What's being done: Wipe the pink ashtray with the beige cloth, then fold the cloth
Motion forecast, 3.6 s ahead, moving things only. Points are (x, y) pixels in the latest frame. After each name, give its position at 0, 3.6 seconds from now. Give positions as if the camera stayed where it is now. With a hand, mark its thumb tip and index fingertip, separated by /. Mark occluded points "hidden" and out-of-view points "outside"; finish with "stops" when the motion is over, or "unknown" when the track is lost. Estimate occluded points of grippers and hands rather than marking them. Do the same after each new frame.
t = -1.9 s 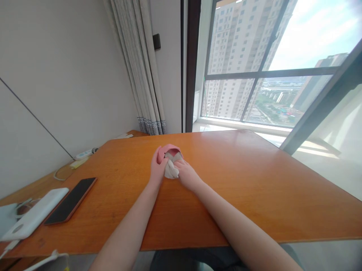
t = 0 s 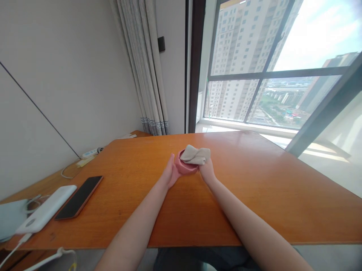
pink ashtray: (187, 163) (180, 163)
beige cloth: (195, 156) (186, 155)
left hand: (176, 154)/(186, 153) (176, 155)/(173, 151)
right hand: (195, 157)/(192, 156) (187, 162)/(187, 150)

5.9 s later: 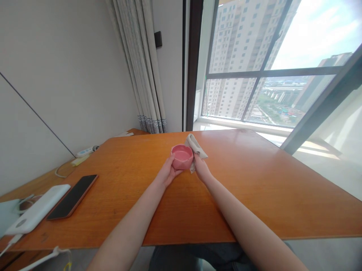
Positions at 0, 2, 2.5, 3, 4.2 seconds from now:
pink ashtray: (182, 157) (181, 160) (185, 168) (170, 156) (184, 161)
beige cloth: (195, 149) (194, 150) (191, 151) hidden (197, 160)
left hand: (175, 154)/(178, 152) (177, 157)/(177, 152) (179, 159)/(182, 156) (166, 153)/(167, 150) (175, 156)/(179, 153)

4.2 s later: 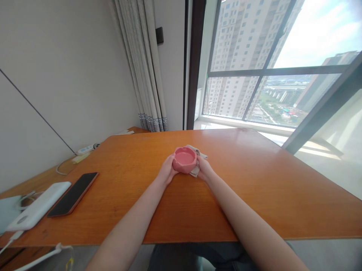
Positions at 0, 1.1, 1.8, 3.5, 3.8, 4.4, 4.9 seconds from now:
pink ashtray: (185, 160) (187, 164) (185, 163) hidden (235, 152) (241, 154) (243, 156)
beige cloth: (198, 159) (199, 156) (199, 157) (182, 170) (182, 170) (182, 171) (185, 169)
left hand: (176, 154)/(179, 152) (180, 158)/(184, 160) (179, 156)/(185, 159) (195, 187)/(194, 179) (191, 180)/(192, 178) (189, 177)/(189, 179) (180, 160)/(181, 159)

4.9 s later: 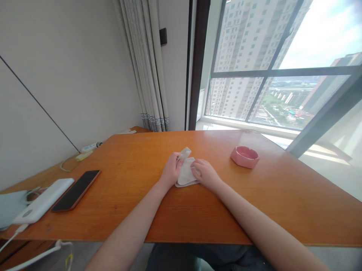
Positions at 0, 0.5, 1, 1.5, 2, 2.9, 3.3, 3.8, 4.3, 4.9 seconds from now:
beige cloth: (186, 169) (191, 159) (188, 159) (190, 160) (190, 161) (190, 168) (188, 168) (188, 168) (184, 167) (182, 166)
left hand: (181, 160)/(182, 159) (165, 162)/(166, 158) (167, 168)/(171, 167) (168, 168)/(170, 167) (168, 168)/(170, 169) (182, 165)/(181, 158) (170, 163)/(165, 158) (166, 164)/(163, 160) (159, 162)/(155, 147) (187, 166)/(190, 163)
right hand: (194, 170)/(191, 168) (205, 166)/(203, 161) (210, 168)/(206, 165) (212, 168)/(209, 169) (211, 170)/(211, 171) (194, 168)/(196, 160) (198, 166)/(203, 157) (192, 170)/(195, 161) (182, 169)/(186, 160) (191, 168)/(186, 164)

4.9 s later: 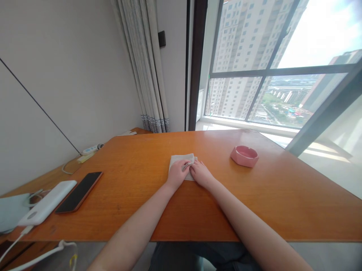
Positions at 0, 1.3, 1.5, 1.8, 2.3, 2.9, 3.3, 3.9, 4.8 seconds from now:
beige cloth: (183, 166) (185, 168) (185, 168) (185, 168) (185, 167) (191, 176) (259, 182) (264, 184) (264, 184)
left hand: (188, 166)/(191, 163) (181, 163)/(182, 156) (183, 166)/(181, 158) (181, 163)/(178, 156) (180, 166)/(176, 166) (184, 164)/(180, 161) (181, 160)/(179, 161) (181, 160)/(180, 162) (183, 173)/(187, 174)
right hand: (192, 168)/(187, 164) (183, 169)/(186, 159) (182, 172)/(188, 161) (188, 165)/(191, 157) (193, 168)/(194, 159) (195, 162)/(194, 161) (265, 174)/(268, 176) (246, 158)/(247, 156) (181, 171)/(174, 167)

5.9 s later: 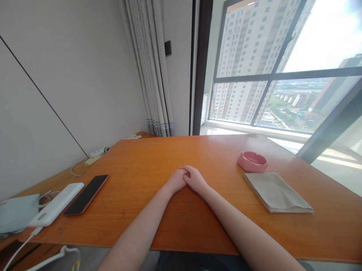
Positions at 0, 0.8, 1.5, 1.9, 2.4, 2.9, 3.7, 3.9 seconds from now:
pink ashtray: (253, 162) (253, 162) (253, 162) (253, 162) (233, 159) (160, 163) (125, 165) (125, 165)
left hand: (187, 178)/(191, 180) (187, 178)/(190, 180) (187, 179)/(190, 180) (192, 180)/(188, 182) (194, 178)/(194, 174) (163, 176)/(160, 171) (132, 171)/(127, 166) (132, 171)/(127, 166)
right hand: (186, 176)/(179, 171) (186, 176)/(179, 172) (184, 177)/(179, 173) (237, 160)/(240, 152) (229, 165)/(234, 167) (189, 177)/(187, 164) (191, 178)/(188, 173) (191, 179)/(188, 174)

